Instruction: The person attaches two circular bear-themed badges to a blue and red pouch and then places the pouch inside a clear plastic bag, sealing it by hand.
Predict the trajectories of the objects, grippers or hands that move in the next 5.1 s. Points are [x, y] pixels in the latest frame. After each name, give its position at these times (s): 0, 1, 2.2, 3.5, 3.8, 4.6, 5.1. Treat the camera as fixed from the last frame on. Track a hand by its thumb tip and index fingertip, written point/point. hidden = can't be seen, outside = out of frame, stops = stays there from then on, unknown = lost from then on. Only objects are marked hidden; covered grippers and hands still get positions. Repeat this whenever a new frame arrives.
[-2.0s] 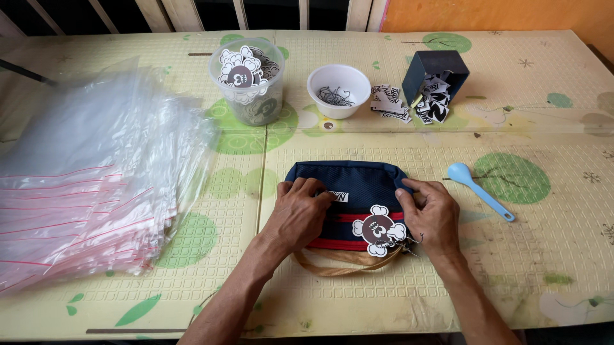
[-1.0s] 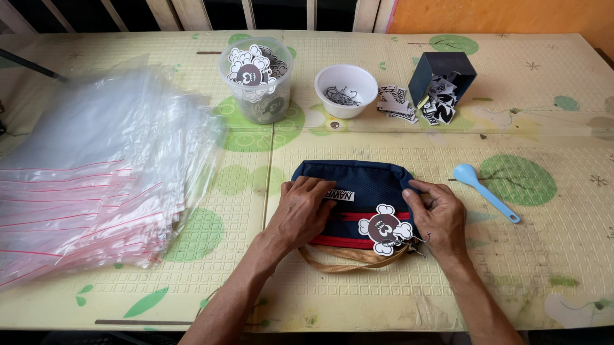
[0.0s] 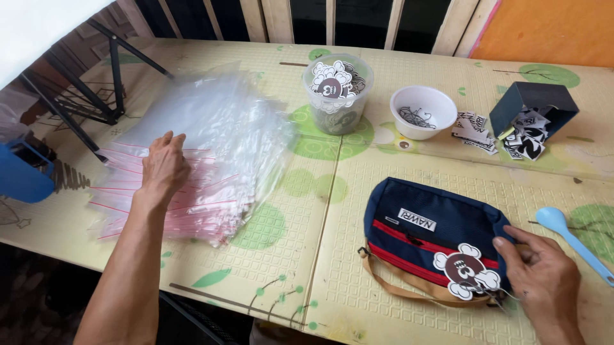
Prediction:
navy and red pouch with bear tags: [434, 238] [455, 246] [457, 253] [461, 262] [461, 262] [436, 253] [412, 244]
clear zip bag with red seal: [182, 134] [293, 192] [314, 181] [321, 180] [327, 188] [319, 201] [317, 199]
left hand: [173, 158]/[181, 136] [346, 220]/[335, 203] [360, 197]/[387, 185] [372, 201]/[401, 184] [382, 211]/[411, 194] [381, 215]/[401, 190] [388, 218]/[400, 195]
right hand: [500, 241]/[507, 229] [530, 253]/[536, 240] [533, 261]/[536, 248] [523, 264]/[542, 236] [526, 257]/[548, 224] [489, 243]/[504, 213] [459, 241]/[479, 216]

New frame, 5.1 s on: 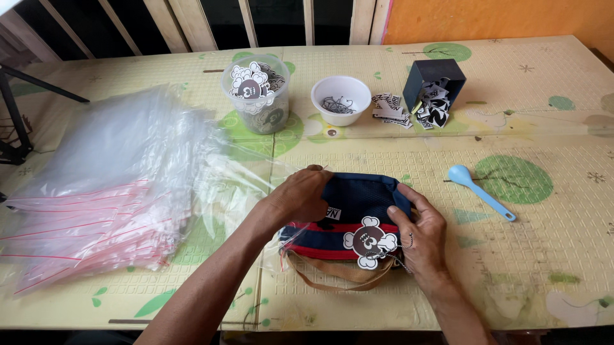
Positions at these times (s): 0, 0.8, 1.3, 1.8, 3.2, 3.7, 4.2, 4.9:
navy and red pouch with bear tags: [347, 223] [345, 221] [367, 226] [325, 218] [255, 193] [335, 201] [310, 199] [287, 203]
clear zip bag with red seal: [251, 199] [249, 206] [271, 205] [285, 208] [253, 195] [338, 202] [326, 205] [304, 208]
left hand: [321, 204]/[331, 181] [305, 224]/[321, 191] [339, 210]/[347, 195] [325, 205]/[330, 196] [316, 225]/[315, 160] [431, 235]/[425, 180] [248, 201]/[230, 191] [349, 244]/[341, 193]
right hand: [385, 211]/[399, 186] [382, 207]/[397, 184] [420, 210]/[426, 190] [381, 222]/[383, 195] [313, 192]/[310, 198] [404, 197]/[396, 190] [384, 188]/[374, 178] [395, 159]/[405, 145]

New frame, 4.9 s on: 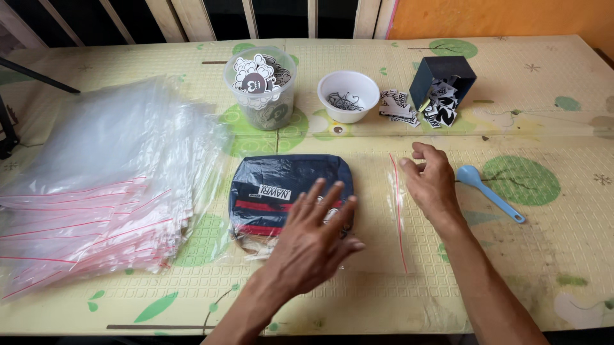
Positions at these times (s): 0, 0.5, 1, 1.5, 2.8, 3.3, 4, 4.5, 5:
left hand: [361, 248]/[355, 196] [422, 273]/[412, 233] [385, 150]/[385, 146] [382, 148]/[379, 150] [385, 149]/[381, 149] stops
right hand: [404, 159]/[414, 144] [382, 162]/[392, 157] [390, 149]/[394, 141] [389, 151]/[388, 154] stops

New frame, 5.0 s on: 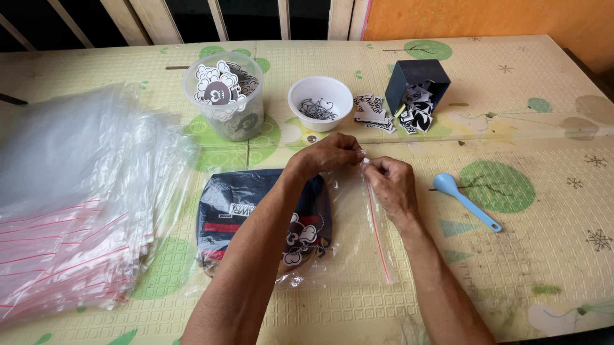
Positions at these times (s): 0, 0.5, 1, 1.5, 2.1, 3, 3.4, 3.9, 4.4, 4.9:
left hand: [362, 157]/[359, 161] [367, 163]/[363, 166] [367, 158]/[361, 161] [368, 161]/[363, 163] [368, 161]/[366, 152] [364, 157]/[362, 146] [366, 165]/[363, 153] [364, 158]/[356, 147] stops

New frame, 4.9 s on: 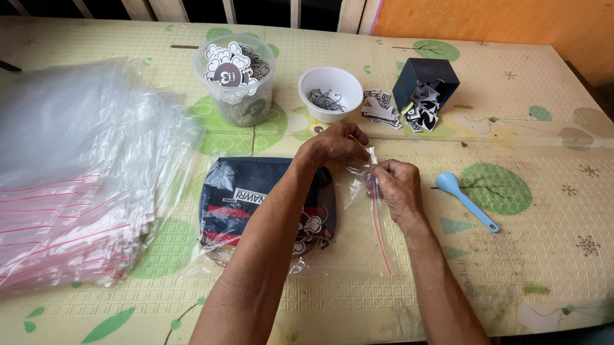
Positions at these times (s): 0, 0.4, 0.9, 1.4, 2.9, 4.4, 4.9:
left hand: [370, 159]/[365, 144] [372, 159]/[367, 147] [373, 161]/[369, 147] [372, 164]/[369, 150] [372, 168]/[373, 151] [374, 168]/[371, 153] [374, 170]/[370, 156]
right hand: [368, 168]/[368, 171] [368, 167]/[367, 169] [369, 169]/[367, 171] [369, 171]/[368, 173] [372, 176]/[369, 178] [369, 180]/[366, 185] [373, 178]/[368, 199]

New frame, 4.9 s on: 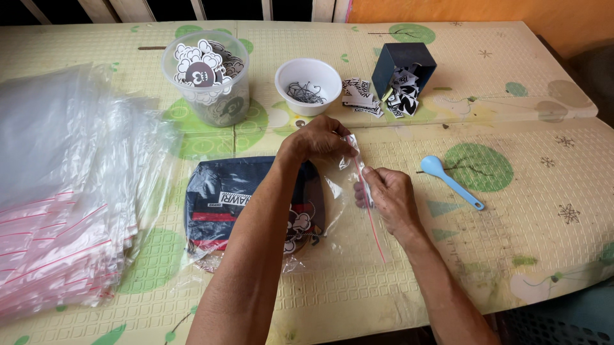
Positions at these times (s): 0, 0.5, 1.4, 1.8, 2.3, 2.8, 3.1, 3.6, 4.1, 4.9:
right hand: [356, 168]/[353, 190] [360, 174]/[356, 183] [361, 181]/[358, 190] [361, 182]/[357, 193] [365, 189]/[361, 198] [365, 189]/[362, 198] [366, 191]/[364, 204] [369, 196]/[364, 206] [369, 203]/[366, 213] [372, 211]/[369, 224]

